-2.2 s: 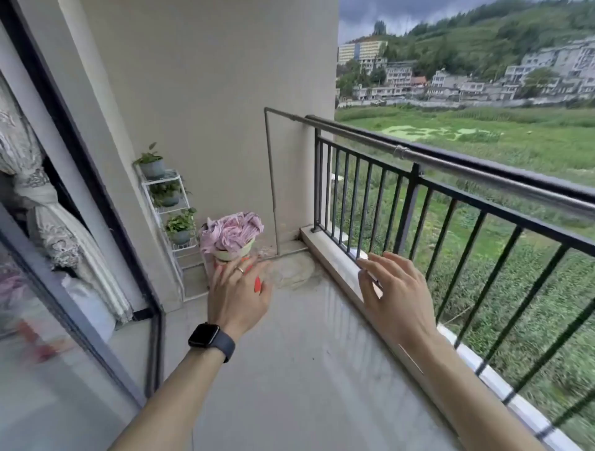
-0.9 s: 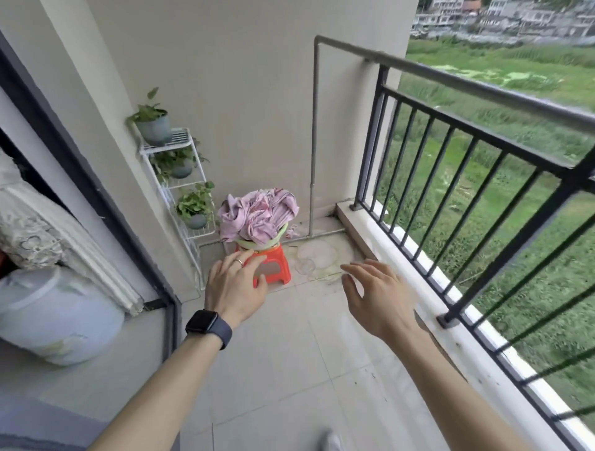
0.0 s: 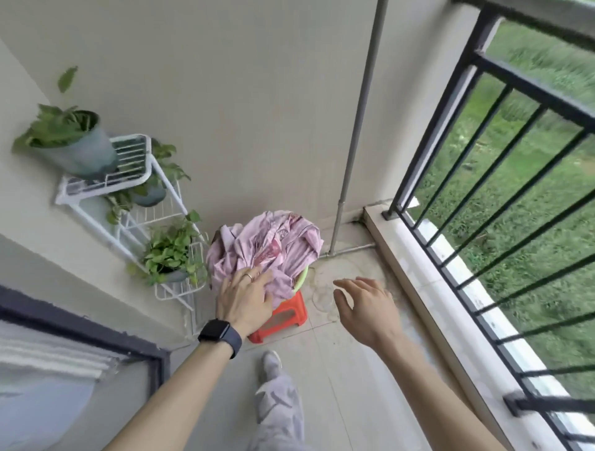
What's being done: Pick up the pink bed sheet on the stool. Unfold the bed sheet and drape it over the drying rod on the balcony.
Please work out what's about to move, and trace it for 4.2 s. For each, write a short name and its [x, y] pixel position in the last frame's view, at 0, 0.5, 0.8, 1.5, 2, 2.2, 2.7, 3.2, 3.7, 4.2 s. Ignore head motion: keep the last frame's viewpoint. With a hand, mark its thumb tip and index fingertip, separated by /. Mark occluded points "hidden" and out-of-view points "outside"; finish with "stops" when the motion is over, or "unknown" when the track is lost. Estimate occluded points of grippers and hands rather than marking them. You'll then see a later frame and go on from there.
pink floral bed sheet: [268, 247] [268, 247] [269, 249] [267, 242] [252, 189] [244, 140] [238, 57] [276, 82] outside outside
left hand: [267, 294]/[270, 273] [250, 233]/[249, 224] [258, 236]/[245, 226] [267, 237]/[265, 228] [241, 121]/[244, 114] [215, 40]/[213, 30] outside outside outside outside
right hand: [339, 291]/[334, 282] [292, 235]/[297, 233] [284, 234]/[293, 238] [273, 219]/[269, 227] [264, 113]/[265, 147] [254, 65]/[278, 64] outside outside outside outside

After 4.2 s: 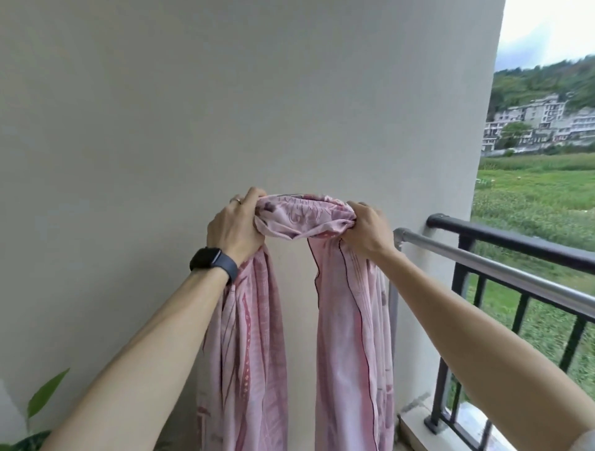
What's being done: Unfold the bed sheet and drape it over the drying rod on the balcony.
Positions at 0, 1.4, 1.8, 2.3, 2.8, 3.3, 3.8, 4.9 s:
pink floral bed sheet: [303, 219] [467, 191] [546, 257] outside outside [556, 418] outside outside
left hand: [258, 222]/[262, 201] [424, 191]/[435, 164] [504, 263]/[501, 235] outside/[585, 289] [584, 321]/[571, 330] [554, 310]/[539, 314] [508, 233]/[517, 245] [501, 246]/[494, 250]
right hand: [346, 225]/[345, 225] [489, 197]/[486, 176] [579, 272]/[576, 260] outside outside outside outside outside

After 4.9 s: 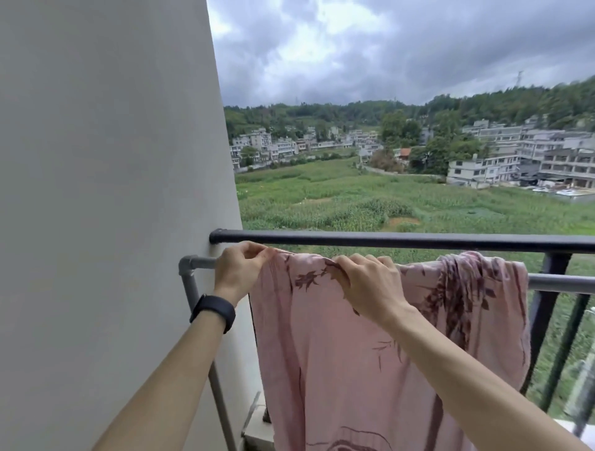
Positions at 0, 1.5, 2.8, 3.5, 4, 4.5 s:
pink floral bed sheet: [377, 358] [397, 324] [372, 356] [366, 352] [335, 294] [298, 330]
left hand: [273, 247]/[269, 252] [244, 249]/[239, 256] [240, 253]/[237, 256] [197, 248]/[195, 255] [195, 253]/[192, 250] [175, 259]/[179, 262]
right hand: [332, 265]/[340, 268] [283, 268]/[293, 260] [346, 267]/[348, 266] [308, 278]/[301, 260] [224, 263]/[242, 255] [229, 250]/[241, 262]

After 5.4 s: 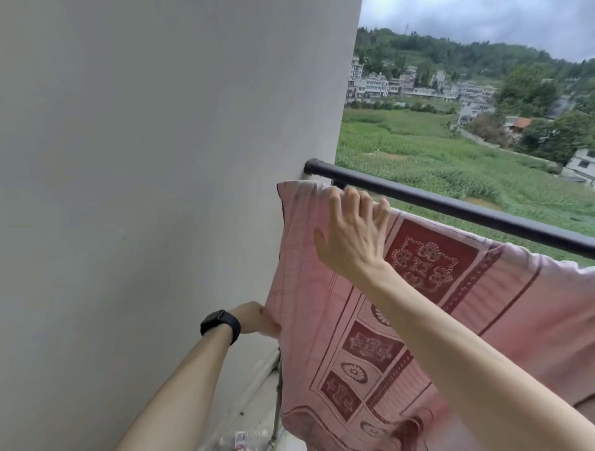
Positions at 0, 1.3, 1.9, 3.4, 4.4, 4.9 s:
pink floral bed sheet: [456, 312] [477, 314] [457, 366] [469, 365] [499, 373] [563, 410]
left hand: [281, 328]/[272, 328] [282, 184]/[280, 189] [290, 180]/[284, 182] [300, 173]/[298, 175] [581, 252]/[560, 234] [572, 256]/[530, 276]
right hand: [325, 232]/[336, 195] [372, 233]/[370, 218] [413, 235]/[414, 212] [461, 243]/[467, 233] outside outside

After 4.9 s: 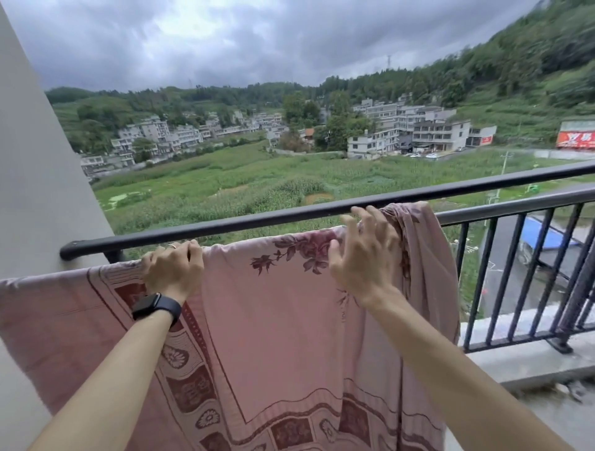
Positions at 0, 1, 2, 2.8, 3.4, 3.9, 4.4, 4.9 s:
pink floral bed sheet: [297, 325] [268, 334] [353, 315] [376, 326] [343, 312] [343, 312] [343, 312] [236, 291]
left hand: [191, 244]/[191, 265] [100, 262]/[104, 272] [322, 228]/[309, 239] [354, 241]/[343, 227] [291, 229]/[279, 220] [265, 262]/[257, 235] [173, 279]/[169, 250] [11, 316]/[14, 320]
right hand: [336, 244]/[345, 225] [254, 241]/[263, 245] [459, 199]/[473, 199] [516, 204]/[523, 220] [383, 227]/[384, 205] [386, 250]/[387, 222] [233, 272]/[235, 238] [110, 270]/[122, 266]

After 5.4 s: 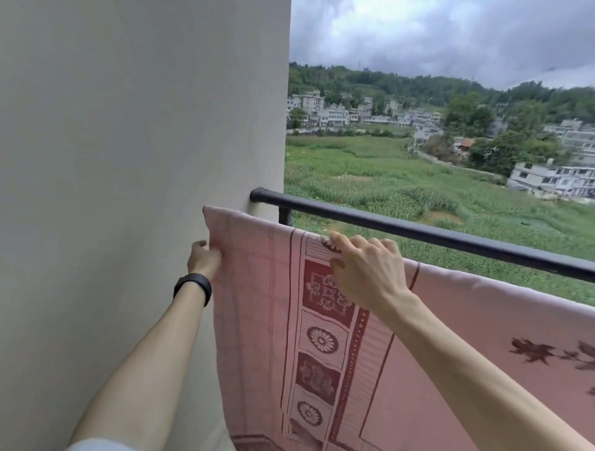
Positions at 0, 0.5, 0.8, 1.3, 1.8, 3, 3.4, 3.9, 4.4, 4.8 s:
pink floral bed sheet: [456, 339] [529, 424] outside outside outside outside outside outside outside outside
left hand: [215, 251]/[209, 244] [415, 273]/[434, 244] outside outside outside outside outside outside outside outside
right hand: [333, 256]/[333, 230] [553, 344]/[564, 306] outside outside outside outside unknown

